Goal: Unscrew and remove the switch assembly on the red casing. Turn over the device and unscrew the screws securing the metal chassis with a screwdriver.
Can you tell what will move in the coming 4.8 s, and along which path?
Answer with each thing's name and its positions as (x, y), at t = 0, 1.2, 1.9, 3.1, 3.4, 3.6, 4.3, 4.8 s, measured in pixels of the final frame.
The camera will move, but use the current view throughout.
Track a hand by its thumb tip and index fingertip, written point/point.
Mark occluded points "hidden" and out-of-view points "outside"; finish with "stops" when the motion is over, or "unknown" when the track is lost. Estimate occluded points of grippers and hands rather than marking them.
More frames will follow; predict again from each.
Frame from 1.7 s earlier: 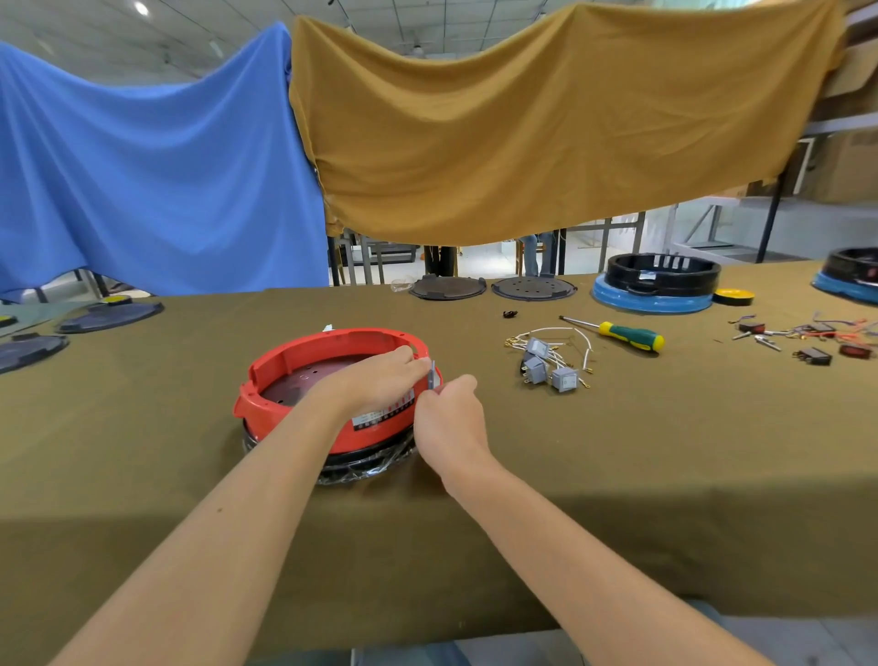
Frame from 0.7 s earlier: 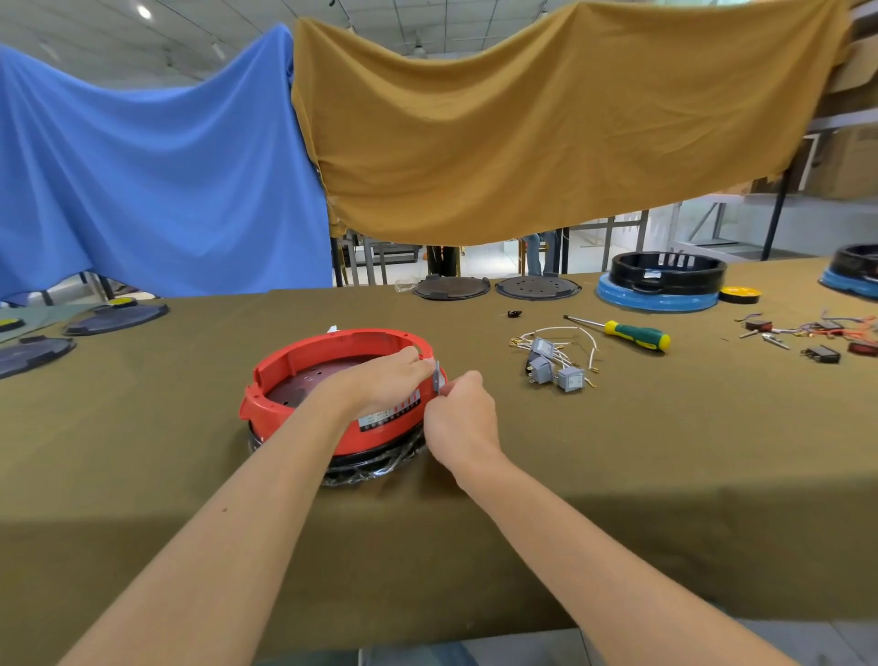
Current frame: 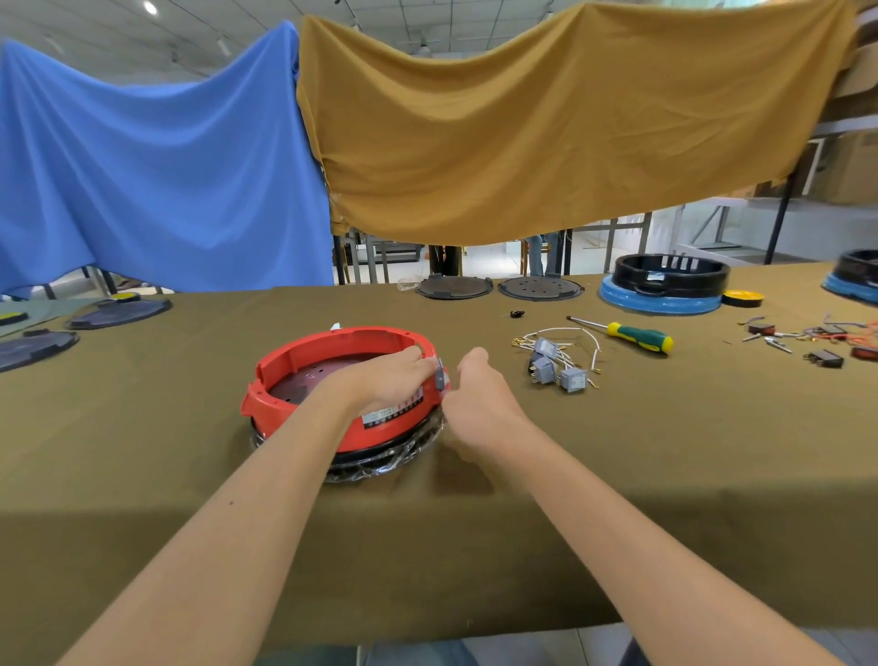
red round casing with metal chassis: (344, 400) (348, 399) (349, 398) (350, 396) (377, 394) (396, 395) (413, 367) (425, 318)
small gray switch: (442, 376) (445, 377) (509, 365) (544, 362) hidden hidden hidden hidden
silver metal rod tool: hidden hidden hidden hidden (547, 386) (544, 389) (565, 389) (576, 394)
left hand: (434, 356)/(426, 383) (435, 357)/(435, 383) (438, 383)/(415, 383) (383, 410)/(365, 413) (410, 403)/(376, 421) (361, 371)/(306, 350) (326, 364)/(325, 331) (347, 352)/(328, 301)
right hand: (455, 388)/(460, 377) (455, 386)/(456, 369) (509, 364)/(503, 379) (558, 364)/(554, 352) (548, 391)/(528, 382) (558, 390)/(539, 388) (563, 351)/(555, 376) (491, 321)/(498, 301)

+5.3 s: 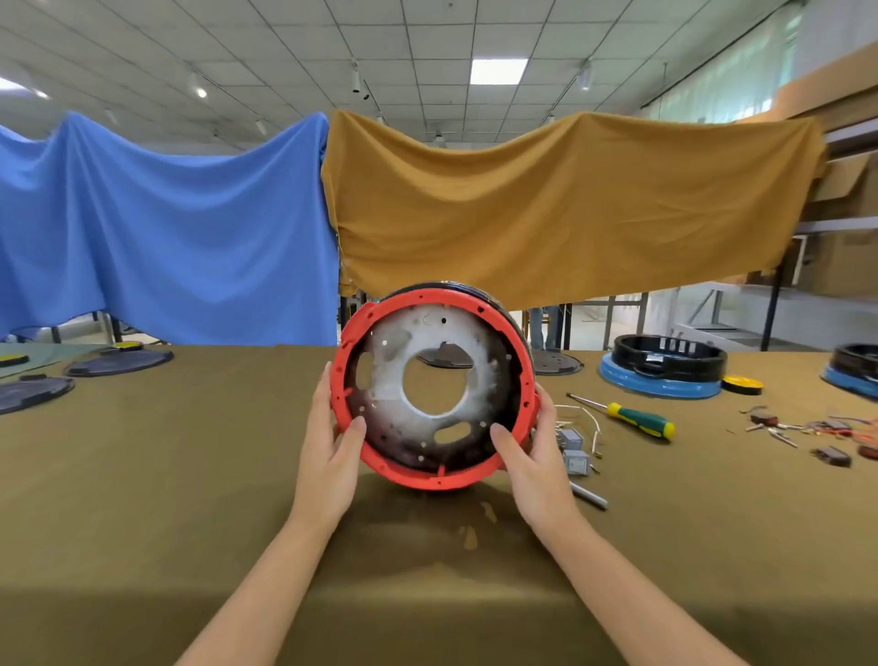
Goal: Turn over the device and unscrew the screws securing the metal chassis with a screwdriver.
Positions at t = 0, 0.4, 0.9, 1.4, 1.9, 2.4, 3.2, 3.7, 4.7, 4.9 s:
red round casing with metal chassis: (434, 387) (454, 424) (413, 426) (414, 414) (444, 404) (448, 400) (452, 402) (448, 438) (453, 457) (451, 458)
left hand: (359, 419)/(337, 365) (365, 454)/(382, 404) (323, 421)/(349, 415) (324, 402)/(330, 382) (383, 441)/(369, 395) (412, 476)/(370, 406) (380, 442)/(372, 402) (362, 431)/(364, 422) (376, 413)/(381, 394) (376, 414)/(383, 396)
right hand: (492, 427)/(525, 378) (524, 424)/(547, 373) (507, 447)/(510, 375) (492, 446)/(502, 389) (526, 426)/(543, 378) (524, 430)/(546, 395) (525, 336)/(527, 343) (538, 411)/(538, 406) (613, 412)/(623, 400) (622, 410)/(624, 403)

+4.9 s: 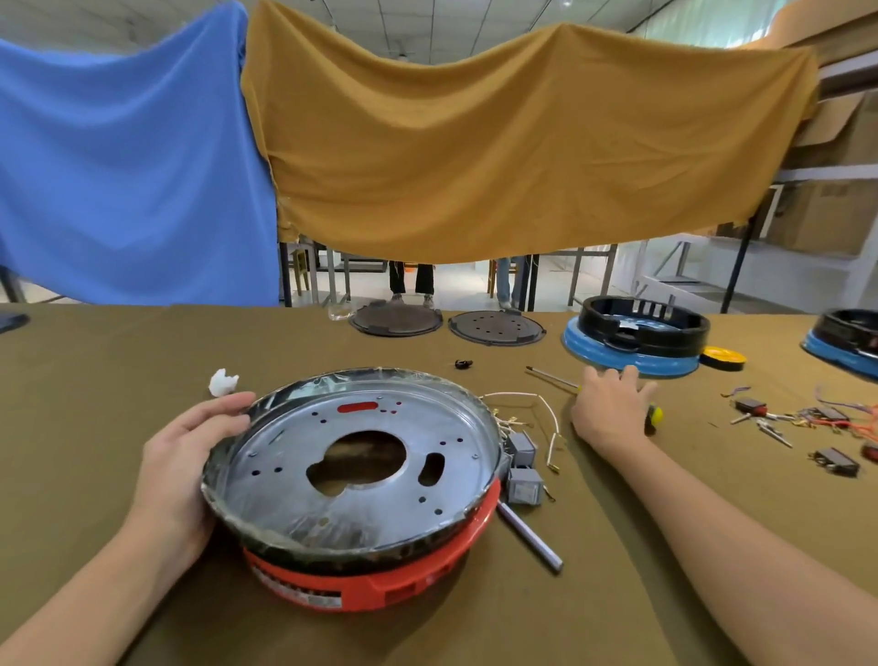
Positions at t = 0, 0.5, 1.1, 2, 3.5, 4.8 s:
red round casing with metal chassis: (357, 481) (368, 473) (356, 438) (339, 509) (347, 513) (338, 510)
green and yellow screwdriver: (604, 397) (538, 367) (410, 293) (340, 293) (287, 297) (296, 300)
left hand: (245, 424)/(254, 399) (242, 427)/(254, 395) (200, 407)/(240, 374) (283, 422)/(300, 407) (309, 416)/(308, 402) (306, 433)/(312, 399)
right hand: (587, 396)/(590, 387) (527, 350)/(537, 342) (452, 307)/(456, 277) (349, 264)/(363, 234) (278, 259)/(298, 238) (326, 265)/(308, 262)

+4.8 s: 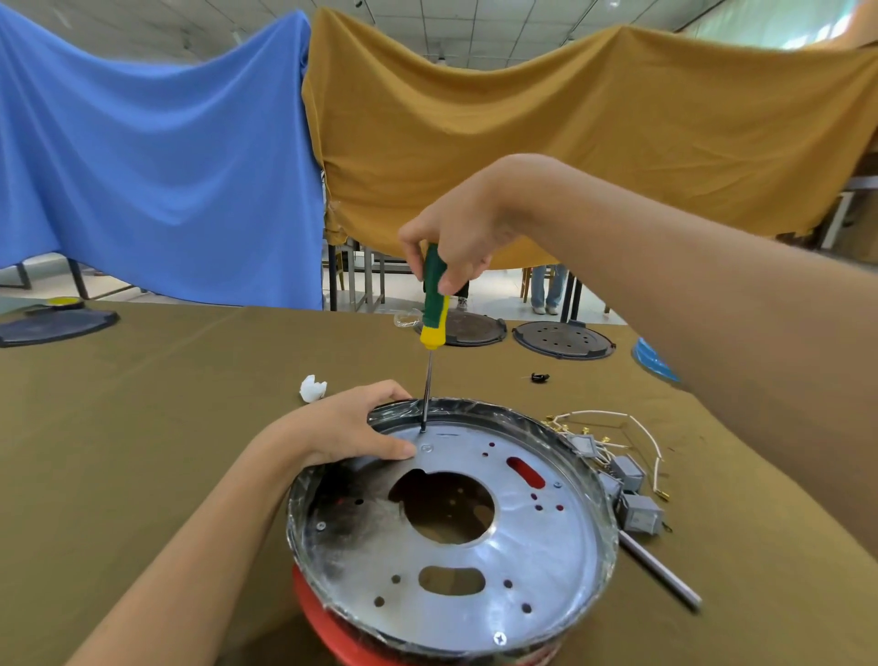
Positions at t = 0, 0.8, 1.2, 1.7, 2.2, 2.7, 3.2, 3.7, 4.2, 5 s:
right hand: (445, 284)/(429, 280) (400, 291)/(385, 282) (404, 270)/(423, 270) (408, 263)/(452, 271) (394, 264)/(454, 269) (399, 269)/(461, 268) (388, 266)/(456, 266) (386, 272)/(458, 274) (370, 291)/(409, 281) (406, 272)/(452, 273)

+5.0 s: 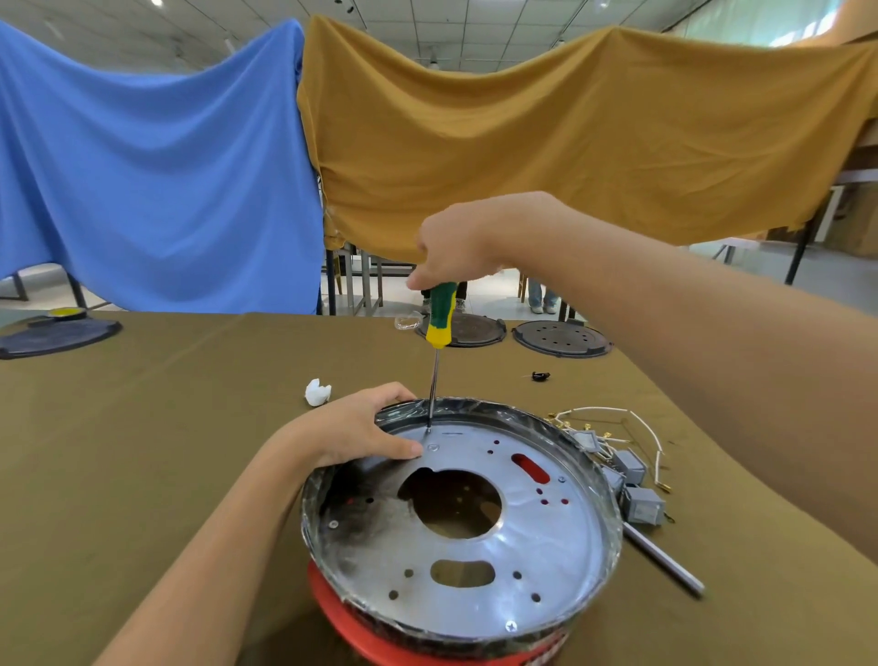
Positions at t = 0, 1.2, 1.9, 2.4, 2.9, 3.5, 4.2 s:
right hand: (409, 276)/(454, 275) (410, 283)/(422, 281) (441, 297)/(405, 284) (443, 297)/(410, 278) (439, 296)/(403, 279) (403, 296)/(424, 283) (399, 288)/(412, 279)

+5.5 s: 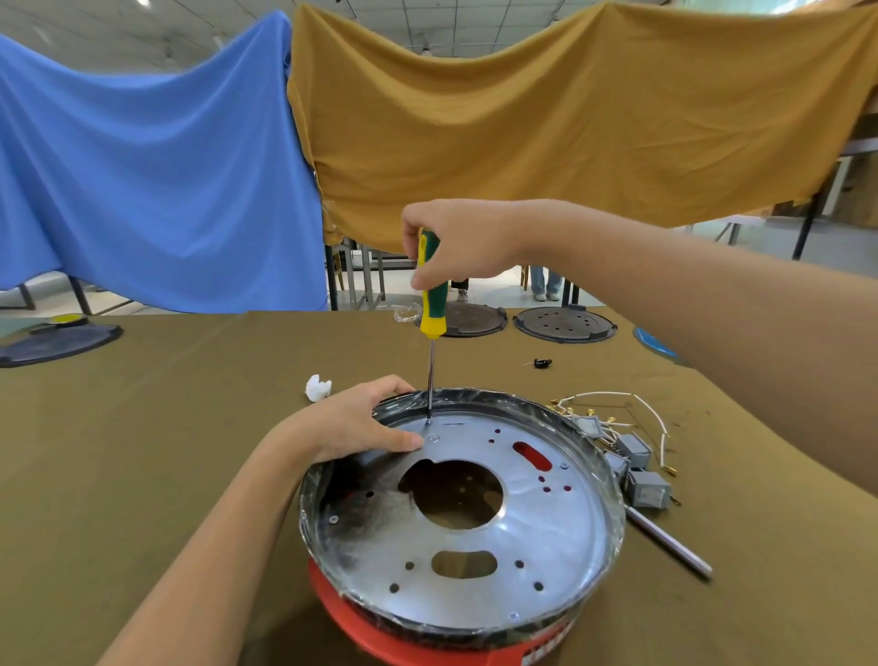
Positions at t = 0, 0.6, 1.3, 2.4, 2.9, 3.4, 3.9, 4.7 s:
red round casing with metal chassis: (461, 519) (461, 519) (457, 515) (469, 547) (469, 547) (469, 547) (469, 547) (454, 514)
green and yellow screwdriver: (434, 313) (430, 314) (452, 311) (636, 333) (644, 393) (680, 414) (710, 405) (733, 410)
left hand: (426, 436)/(424, 398) (425, 436)/(424, 399) (421, 437)/(421, 401) (355, 369)/(357, 385) (518, 396)/(532, 397) (578, 432)/(604, 475) (531, 484)/(525, 478) (349, 444)/(338, 392)
right hand: (414, 277)/(414, 257) (390, 280)/(411, 259) (451, 289)/(437, 263) (688, 319)/(677, 324) (683, 410)/(602, 382) (598, 450)/(634, 455) (648, 452)/(675, 448) (670, 436)/(683, 437)

